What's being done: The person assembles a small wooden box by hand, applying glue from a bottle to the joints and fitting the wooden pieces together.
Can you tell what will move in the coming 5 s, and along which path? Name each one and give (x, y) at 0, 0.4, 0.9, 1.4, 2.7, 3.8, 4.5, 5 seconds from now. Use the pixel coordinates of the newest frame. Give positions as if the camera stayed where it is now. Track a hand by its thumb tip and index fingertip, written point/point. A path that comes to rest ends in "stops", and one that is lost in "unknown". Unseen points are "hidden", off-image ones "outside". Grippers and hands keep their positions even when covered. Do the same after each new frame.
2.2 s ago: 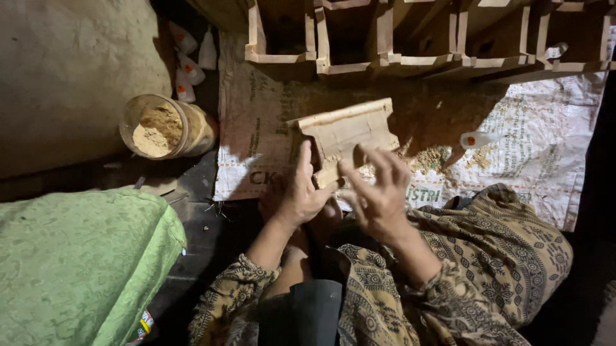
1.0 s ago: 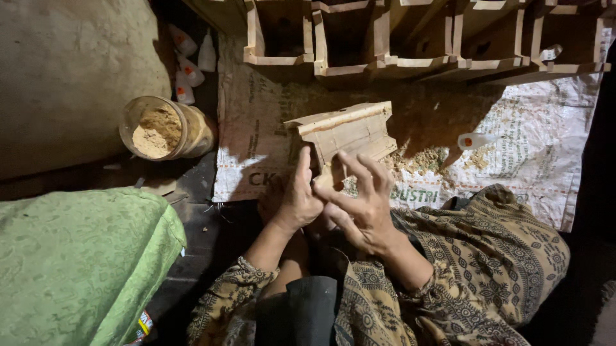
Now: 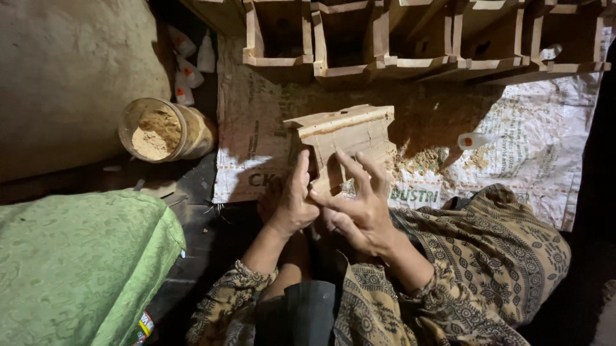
small wooden box: (346, 147) (343, 151) (345, 160) (346, 159) (347, 166) (330, 150) (336, 154) (336, 154)
left hand: (319, 204)/(303, 152) (331, 197)/(297, 149) (330, 208)/(300, 158) (315, 198)/(304, 156) (328, 203)/(319, 192) (313, 188)/(301, 194) stops
right hand: (335, 217)/(314, 196) (392, 171)/(376, 154) (384, 177)/(393, 159) (385, 173)/(400, 147) (403, 166)/(405, 147) (410, 149)/(411, 149) (422, 149)/(424, 154) (408, 150)/(411, 150)

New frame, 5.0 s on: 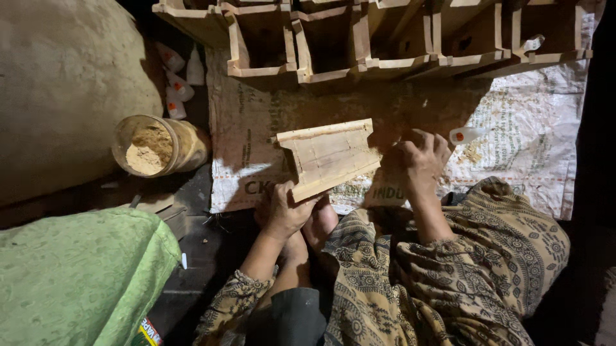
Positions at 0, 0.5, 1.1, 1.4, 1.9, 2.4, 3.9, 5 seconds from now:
small wooden box: (328, 158) (336, 167) (335, 165) (330, 161) (334, 167) (337, 169) (333, 170) (337, 175)
left hand: (311, 195)/(298, 195) (321, 200)/(304, 202) (320, 197)/(305, 201) (316, 195)/(302, 200) (320, 196)/(305, 201) (321, 201)/(307, 202) (321, 204)/(306, 202) (325, 206)/(311, 209)
right hand: (401, 148)/(404, 149) (377, 180)/(385, 169) (374, 173)/(378, 157) (410, 159)/(401, 159) (374, 183)/(377, 179) (360, 182)/(373, 161) (416, 155)/(413, 158) (338, 207)/(363, 166)

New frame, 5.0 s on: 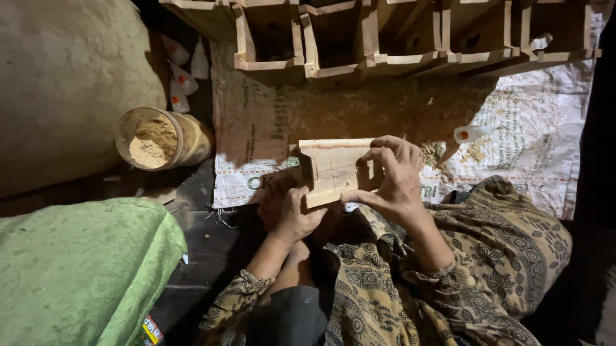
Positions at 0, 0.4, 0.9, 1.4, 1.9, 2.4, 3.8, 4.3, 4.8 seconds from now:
small wooden box: (341, 171) (341, 170) (339, 170) (336, 166) (324, 156) (317, 155) (320, 147) stops
white glue bottle with orange label: (469, 134) (469, 134) (469, 134) (469, 134) (469, 134) (476, 139) (321, 211) (323, 216) (327, 217)
left hand: (328, 202)/(314, 205) (328, 201)/(314, 202) (324, 201)/(310, 206) (320, 201)/(307, 202) (319, 194)/(297, 189) (312, 192)/(287, 180) (300, 188)/(301, 184) stops
right hand: (342, 202)/(368, 162) (346, 176)/(369, 157) (342, 175)/(369, 150) (363, 183)/(390, 147) (470, 140)/(507, 144) (476, 138)/(487, 138) (336, 217)/(333, 207) (333, 219)/(329, 214) (334, 224)/(329, 215)

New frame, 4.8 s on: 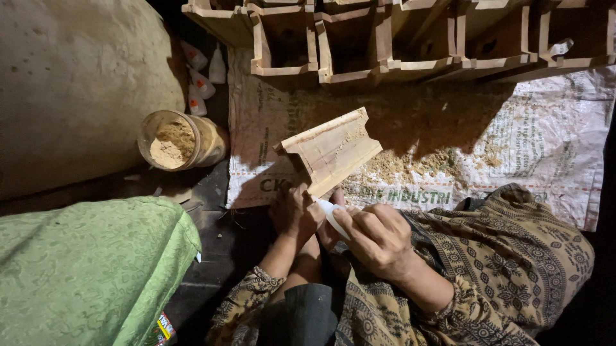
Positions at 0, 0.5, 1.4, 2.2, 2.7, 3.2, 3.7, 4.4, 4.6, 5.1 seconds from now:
white glue bottle with orange label: (337, 218) (338, 219) (338, 217) (350, 207) (364, 200) (374, 196) (383, 191) (395, 189) (391, 191) (389, 190)
left hand: (312, 190)/(309, 188) (320, 190)/(309, 187) (314, 188)/(309, 186) (314, 201)/(307, 185) (319, 201)/(302, 183) (320, 198)/(301, 184) (318, 201)/(302, 183) (323, 198)/(295, 185) stops
right hand: (344, 226)/(339, 217) (345, 223)/(336, 217) (347, 227)/(336, 217) (355, 212)/(348, 209) (367, 204)/(356, 200) (369, 203)/(363, 196) (377, 197)/(372, 193) (384, 196)/(382, 189) (381, 197)/(376, 190) (380, 196)/(372, 192)

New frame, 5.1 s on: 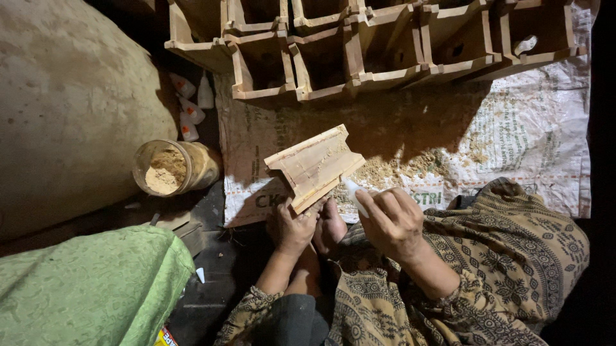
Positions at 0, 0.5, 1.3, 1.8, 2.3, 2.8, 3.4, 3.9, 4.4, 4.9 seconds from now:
small wooden box: (314, 167) (315, 168) (316, 168) (315, 169) (314, 168) (314, 167) (313, 168) (303, 170) (264, 163) (268, 161)
white glue bottle with orange label: (358, 196) (356, 198) (371, 190) (377, 186) (374, 195) (355, 200) (353, 200) (421, 163) (516, 138) (486, 136)
left hand: (313, 210)/(285, 196) (314, 211)/(287, 198) (311, 210)/(284, 199) (319, 209)/(288, 199) (310, 212)/(287, 200) (310, 211)/(286, 198) (312, 208)/(289, 200) (303, 210)/(294, 209) (270, 192)/(279, 174) (244, 200)/(271, 173)
right hand: (365, 201)/(357, 197) (365, 202)/(357, 198) (377, 193)/(372, 190) (384, 191)/(378, 187) (377, 196)/(373, 192) (361, 205)/(353, 198) (360, 203)/(356, 199) (416, 171)/(427, 161) (500, 135)/(514, 136) (476, 141)/(497, 133)

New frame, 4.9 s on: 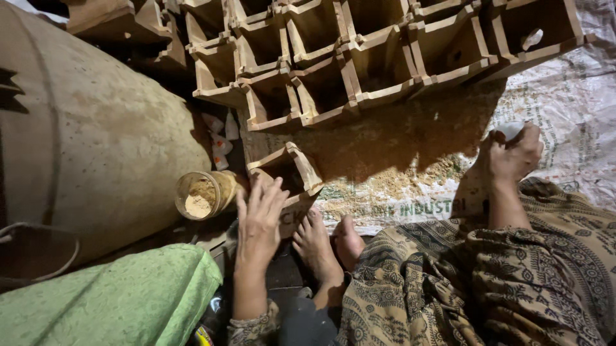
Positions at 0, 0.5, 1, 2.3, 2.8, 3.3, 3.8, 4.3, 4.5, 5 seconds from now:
small wooden box: (284, 180) (293, 183) (301, 204) (310, 202) (318, 202) (319, 199) (325, 199) (327, 195) (324, 183) (330, 179)
left hand: (266, 216)/(287, 190) (283, 201)/(270, 202) (272, 201)/(273, 198) (288, 196)/(288, 203) (301, 202)/(295, 215) (310, 201)/(301, 210) (318, 204)/(307, 209) (326, 206)/(311, 201) (340, 201)/(335, 193) (347, 201)/(354, 193)
right hand: (503, 139)/(524, 129) (491, 139)/(522, 127) (492, 140)/(528, 124) (350, 172)/(354, 162) (354, 179)/(357, 166) (366, 180)/(376, 159) (370, 180)/(375, 166) (475, 166)/(471, 153) (467, 165)/(468, 155) (442, 159)/(440, 161)

